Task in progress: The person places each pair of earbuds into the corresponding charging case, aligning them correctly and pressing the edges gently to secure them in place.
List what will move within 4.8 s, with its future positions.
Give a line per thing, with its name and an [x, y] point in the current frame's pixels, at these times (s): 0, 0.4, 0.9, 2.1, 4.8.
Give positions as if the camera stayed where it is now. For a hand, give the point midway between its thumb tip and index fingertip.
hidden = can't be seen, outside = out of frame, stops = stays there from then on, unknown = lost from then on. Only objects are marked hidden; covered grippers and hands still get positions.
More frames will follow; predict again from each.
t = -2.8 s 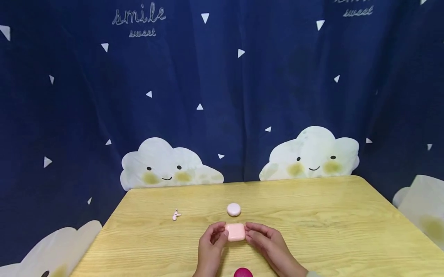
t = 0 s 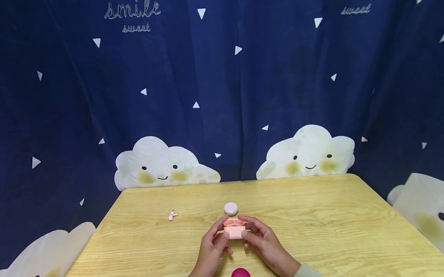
left hand: [231, 224] [229, 224] [228, 224] [230, 225] [148, 263]

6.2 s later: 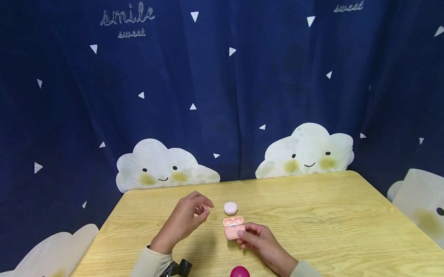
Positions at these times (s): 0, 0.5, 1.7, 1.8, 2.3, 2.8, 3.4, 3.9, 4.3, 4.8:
peach-pink earbud: [206, 208] [214, 213] [224, 219] [224, 218] [222, 218] [225, 219] [231, 221] stops
left hand: [212, 209] [219, 213] [227, 220] [227, 220] [226, 219] [229, 220] [234, 222] stops

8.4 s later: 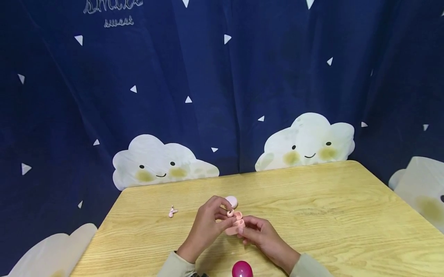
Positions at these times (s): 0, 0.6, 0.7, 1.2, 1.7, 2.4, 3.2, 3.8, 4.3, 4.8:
peach-pink earbud: hidden hidden hidden hidden hidden hidden hidden hidden [179, 261] [213, 226]
left hand: [236, 214] [231, 213] [231, 214] [232, 218] [235, 217] [224, 222] [170, 262] unknown

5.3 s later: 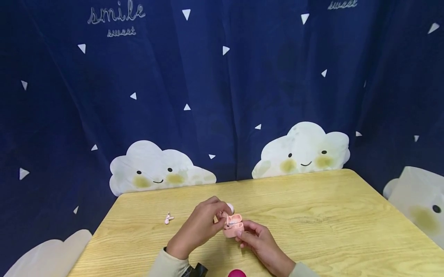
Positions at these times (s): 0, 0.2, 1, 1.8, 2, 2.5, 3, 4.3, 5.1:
peach-pink earbud: [225, 215] [228, 217] [228, 216] [232, 217] [236, 219] stops
left hand: [229, 217] [231, 219] [235, 220] [239, 218] [240, 221] [240, 220] [241, 222] [228, 225] [229, 229]

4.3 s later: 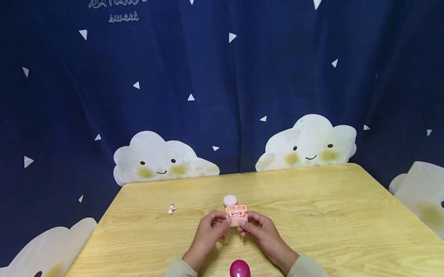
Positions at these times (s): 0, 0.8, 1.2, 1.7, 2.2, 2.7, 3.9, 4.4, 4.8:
peach-pink rectangular charging case: [237, 217] [234, 217] [235, 218] [235, 218] [235, 219] [235, 220] [234, 223] stops

